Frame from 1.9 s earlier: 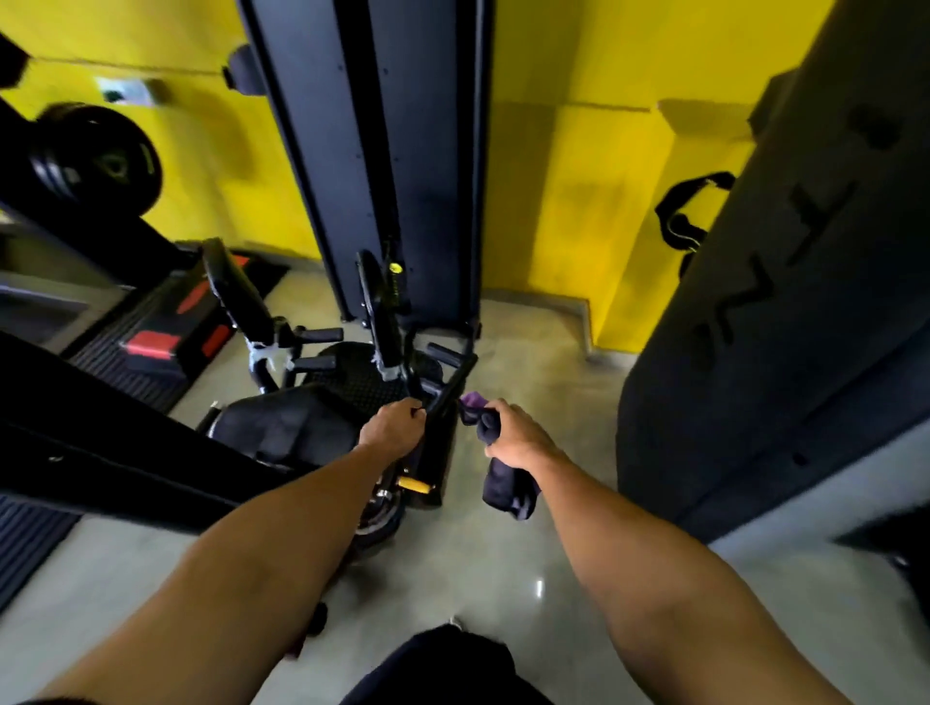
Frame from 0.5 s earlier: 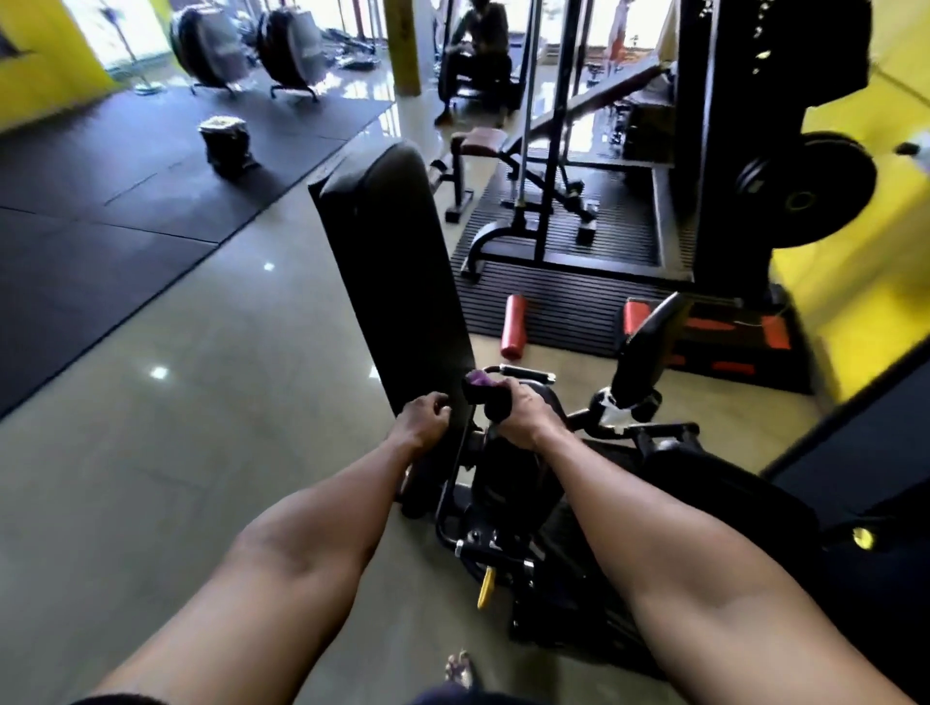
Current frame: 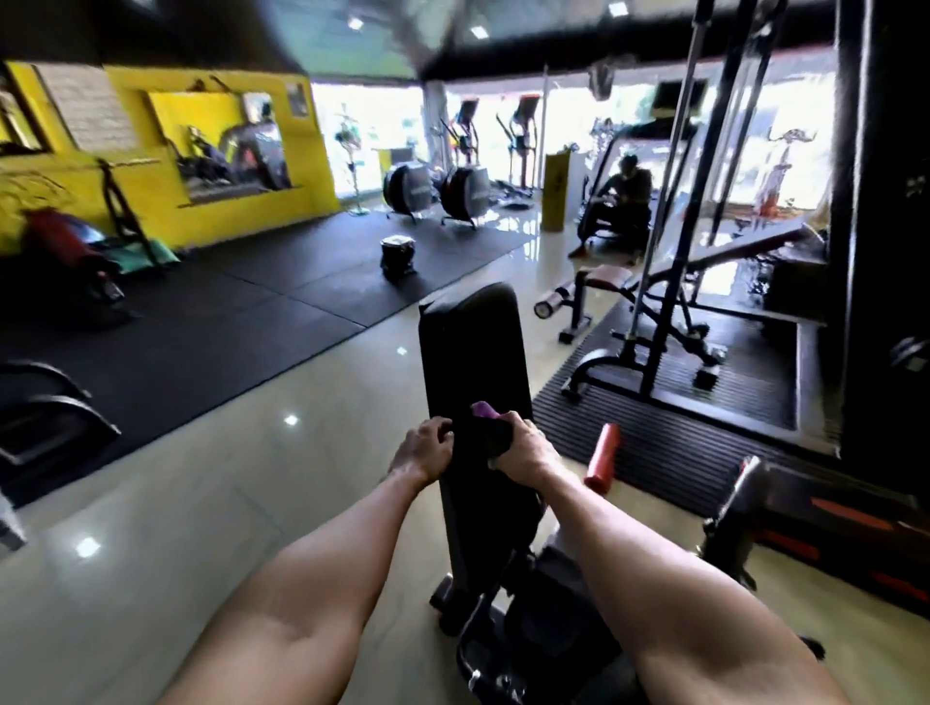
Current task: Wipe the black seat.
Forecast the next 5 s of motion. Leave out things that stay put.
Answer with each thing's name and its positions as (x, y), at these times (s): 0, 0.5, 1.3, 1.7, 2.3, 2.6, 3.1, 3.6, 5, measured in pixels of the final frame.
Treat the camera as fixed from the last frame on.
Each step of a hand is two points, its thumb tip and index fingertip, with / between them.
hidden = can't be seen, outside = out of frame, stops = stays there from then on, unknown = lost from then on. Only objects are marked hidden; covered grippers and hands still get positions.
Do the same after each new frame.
purple and black towel: (490, 432) (474, 323) (476, 281) (477, 288) (491, 279) (513, 286) (517, 309) (522, 305) (466, 390)
left hand: (449, 432)/(451, 423) (420, 348)/(421, 336) (443, 298)/(447, 298) (446, 300)/(448, 295) (471, 289)/(468, 283) (473, 289)/(473, 283) (472, 288)/(473, 282) (473, 288)/(470, 281) (459, 315)/(462, 294)
right hand: (489, 463)/(496, 420) (454, 345)/(481, 315) (465, 275)/(470, 279) (469, 285)/(472, 281) (483, 275)/(484, 271) (510, 285)/(513, 289) (492, 300)/(507, 291) (498, 297)/(509, 288) (444, 388)/(477, 368)

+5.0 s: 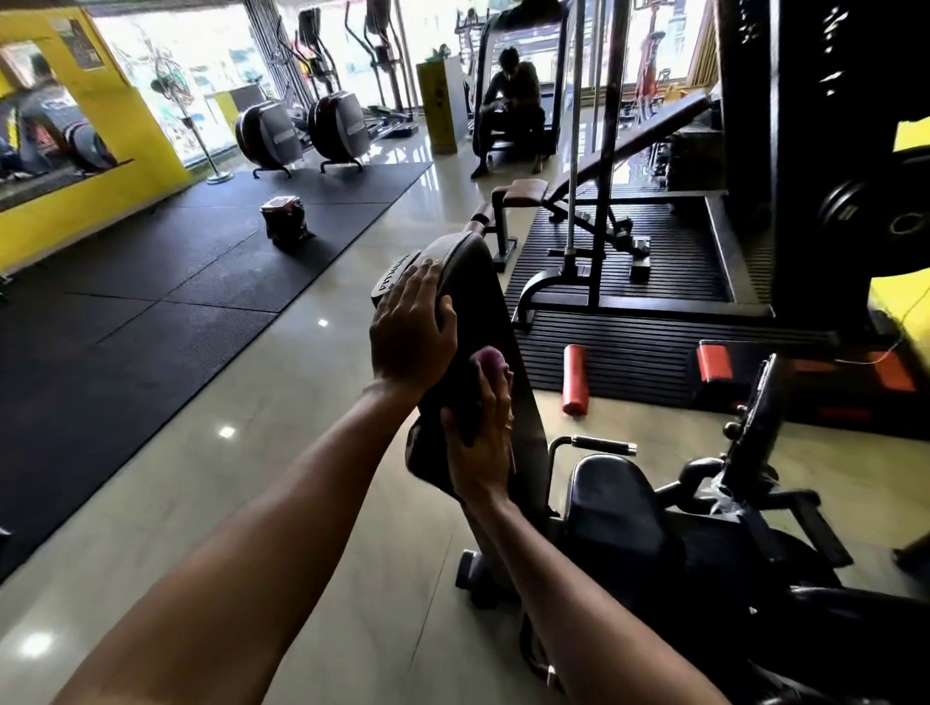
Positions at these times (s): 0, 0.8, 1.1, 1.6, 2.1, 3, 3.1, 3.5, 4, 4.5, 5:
purple and black towel: (474, 395) (469, 386) (474, 363) (514, 337) (529, 347) (520, 368) (532, 365) (521, 349) (512, 346) (530, 346) (527, 369)
left hand: (440, 300)/(431, 267) (444, 304)/(434, 270) (448, 308)/(450, 271) (487, 327)/(488, 286) (484, 328)/(490, 287) (496, 343)/(503, 297) stops
right hand: (445, 402)/(479, 361) (423, 392)/(481, 342) (432, 387)/(477, 340) (489, 334)/(499, 313) (521, 331)/(518, 321) (505, 377)/(511, 353) (514, 365)/(521, 348) (500, 364)/(510, 338) (521, 310)/(502, 332) (511, 342)/(513, 328) (506, 371)/(512, 354)

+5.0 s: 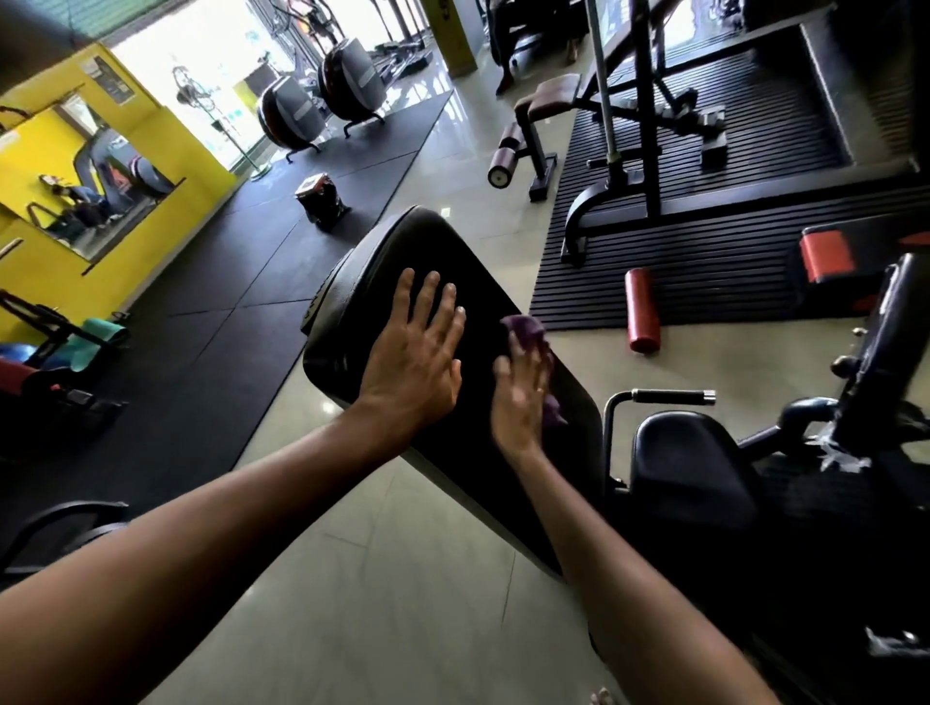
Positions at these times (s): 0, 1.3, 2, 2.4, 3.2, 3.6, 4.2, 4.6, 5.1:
purple and black towel: (529, 356) (515, 493) (512, 489) (501, 461) (551, 426) (584, 442) (590, 416) (575, 397) (577, 390)
left hand: (464, 353)/(464, 292) (505, 434)/(510, 381) (505, 437)/(510, 382) (506, 437)/(510, 382) (515, 442)/(522, 393) (529, 433)/(530, 388) (547, 381)/(552, 338) (548, 380)/(550, 338) (556, 363)/(552, 336)
right hand: (499, 367)/(511, 339) (503, 498)/(513, 465) (485, 524)/(533, 472) (468, 485)/(514, 437) (526, 445)/(558, 412) (561, 445)/(577, 429) (575, 409)/(590, 401) (563, 414)/(572, 392) (561, 409)/(570, 385)

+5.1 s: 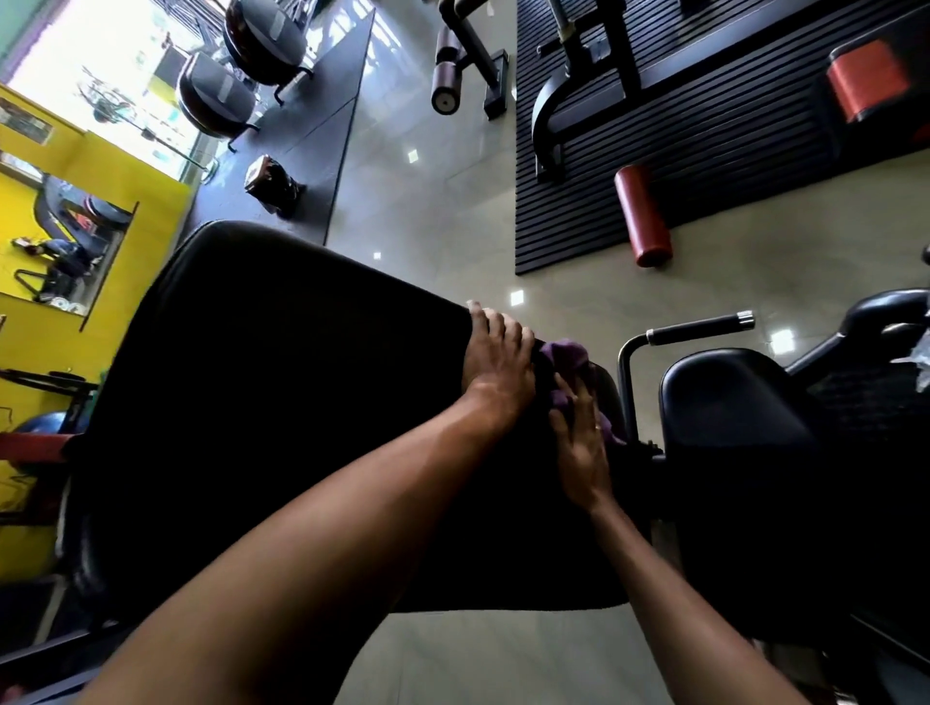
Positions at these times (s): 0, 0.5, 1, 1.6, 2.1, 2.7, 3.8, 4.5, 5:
purple and black towel: (567, 378) (546, 341) (553, 340) (599, 360) (624, 402) (623, 435) (606, 517) (601, 550) (605, 562)
left hand: (529, 354)/(518, 316) (536, 352)/(517, 320) (537, 353)/(520, 317) (563, 371)/(545, 330) (565, 371)/(545, 330) (564, 370)/(543, 332) (573, 488)/(570, 433) (580, 531)/(575, 468) (580, 530)/(576, 467)
right hand: (551, 410)/(557, 373) (550, 340)/(544, 328) (547, 342)/(544, 339) (594, 363)/(589, 367) (608, 400)/(608, 404) (603, 443)/(607, 434) (577, 534)/(584, 493) (598, 559)/(598, 532) (593, 561)/(598, 533)

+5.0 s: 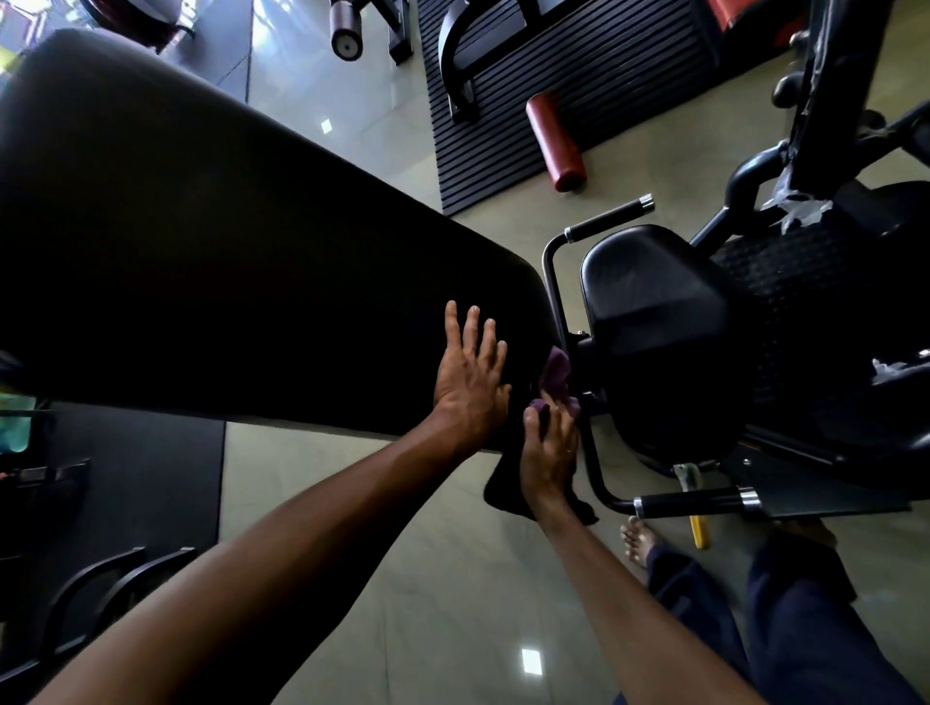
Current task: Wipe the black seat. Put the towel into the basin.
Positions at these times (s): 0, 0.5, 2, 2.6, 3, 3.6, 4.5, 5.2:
purple and black towel: (543, 414) (562, 425) (470, 703) outside outside outside outside outside
left hand: (514, 377)/(505, 327) (513, 377)/(501, 328) outside outside outside outside outside outside
right hand: (531, 411)/(536, 396) (554, 406)/(559, 397) outside/(444, 698) outside outside outside outside outside

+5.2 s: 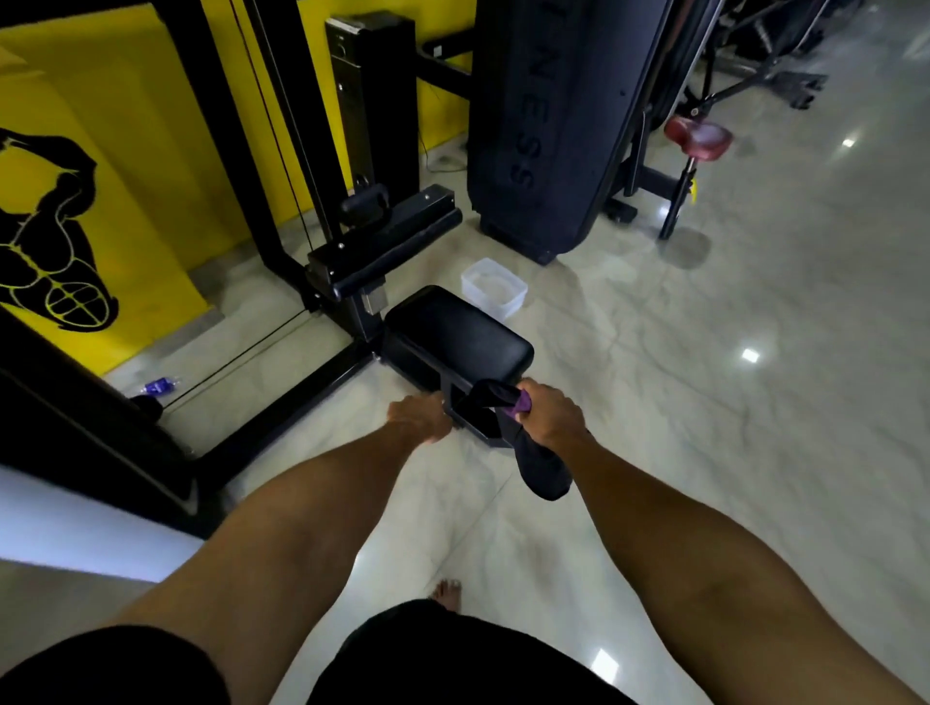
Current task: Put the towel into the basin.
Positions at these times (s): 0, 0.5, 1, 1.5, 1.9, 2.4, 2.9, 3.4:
purple and black towel: (526, 429) (553, 370) (627, 296) (699, 237) (726, 203) (678, 190) (600, 186) (554, 173)
left hand: (447, 417)/(440, 400) (483, 364)/(473, 357) (570, 293)/(558, 291) (644, 228)/(635, 228) (679, 194)/(670, 195) (641, 188)/(628, 191) (579, 194)/(566, 200) (543, 189)/(531, 198)
right hand: (518, 410)/(522, 397) (547, 354)/(550, 345) (619, 284)/(622, 279) (688, 220)/(695, 222) (717, 190)/(721, 191) (666, 186)/(672, 182) (590, 180)/(590, 178) (551, 169)/(549, 168)

